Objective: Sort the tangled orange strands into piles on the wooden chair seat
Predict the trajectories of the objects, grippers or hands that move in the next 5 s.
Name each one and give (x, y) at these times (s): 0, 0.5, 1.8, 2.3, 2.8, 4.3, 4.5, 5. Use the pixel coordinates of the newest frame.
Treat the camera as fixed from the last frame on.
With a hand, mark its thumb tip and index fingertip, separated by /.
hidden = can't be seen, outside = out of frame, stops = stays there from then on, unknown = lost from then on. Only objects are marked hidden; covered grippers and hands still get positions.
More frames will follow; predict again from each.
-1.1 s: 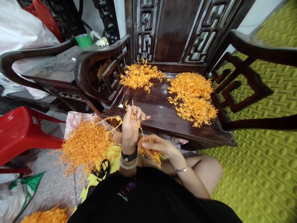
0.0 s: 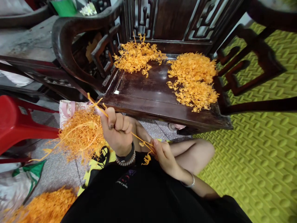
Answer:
branched orange strand: (132, 134) (102, 118) (120, 133) (124, 137) (78, 126) hidden hidden hidden
small clump of orange pieces: hidden hidden hidden hidden (184, 146) (147, 139) (158, 136) (171, 147)
left hand: (103, 105)/(113, 125) (50, 102)/(80, 121) (73, 108)/(89, 127) (67, 111)/(91, 129) (51, 115)/(88, 127) (149, 139)/(146, 142) (155, 134)/(150, 144) (167, 152)/(155, 162)
right hand: (154, 139)/(157, 153) (193, 129)/(185, 142) (149, 149)/(144, 157) (165, 165)/(156, 156) (191, 139)/(181, 143) (147, 128)/(148, 136) (156, 132)/(156, 137) (170, 133)/(171, 149)

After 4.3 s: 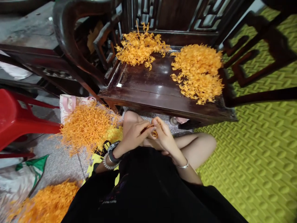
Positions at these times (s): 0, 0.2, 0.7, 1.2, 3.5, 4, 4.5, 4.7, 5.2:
small clump of orange pieces: (154, 131) (165, 128) (180, 138) (200, 143) hidden hidden hidden hidden hidden
branched orange strand: hidden hidden hidden hidden hidden hidden (139, 68) (144, 81) (140, 86)
pile of tangled orange strands: (140, 48) (140, 48) (140, 48) (140, 48) (140, 48) (140, 48) (140, 48) (138, 63) (136, 59)
left hand: (156, 130)/(152, 135) (162, 126)/(156, 136) (175, 143)/(162, 153) (182, 146)/(169, 157) (42, 215)/outside (28, 202)/(30, 203) (78, 141)/(79, 134) (121, 97)/(129, 87) (139, 54)/(137, 55)
right hand: (154, 120)/(154, 128) (163, 124)/(162, 129) (178, 123)/(179, 140) (231, 113)/(212, 135) unknown

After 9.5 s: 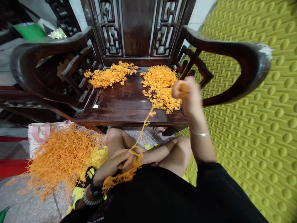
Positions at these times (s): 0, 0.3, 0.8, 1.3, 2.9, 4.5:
branched orange strand: (132, 158) (129, 153) (132, 133) (122, 147) (151, 149) (121, 168)
left hand: (130, 151)/(123, 167) (125, 135)/(126, 146) (122, 119)/(126, 123) (111, 127)/(115, 133) (120, 148)/(127, 152) (112, 164)/(109, 174)
right hand: (188, 76)/(181, 92) (160, 91)/(162, 86) (160, 93)/(162, 90) (130, 115)/(125, 111) (157, 134)/(162, 141) (241, 118)/(215, 126)

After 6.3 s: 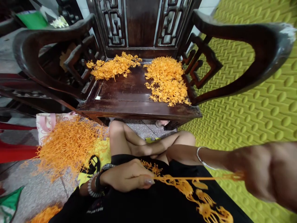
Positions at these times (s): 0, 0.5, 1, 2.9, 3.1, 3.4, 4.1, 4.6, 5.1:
branched orange strand: (181, 185) (178, 189) (141, 158) hidden hidden hidden (130, 157) (139, 139) (137, 127)
left hand: (152, 179)/(139, 187) (146, 179)/(133, 189) (124, 153)/(117, 169) unknown

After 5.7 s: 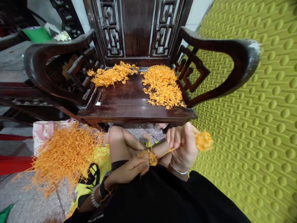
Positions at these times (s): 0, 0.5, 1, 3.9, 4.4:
branched orange strand: (152, 157) (152, 165) (133, 145) (115, 147) (113, 150)
left hand: (148, 161)/(142, 174) (145, 170)/(137, 184) (126, 148)/(122, 162) (108, 145)/(112, 156) (107, 151)/(108, 158)

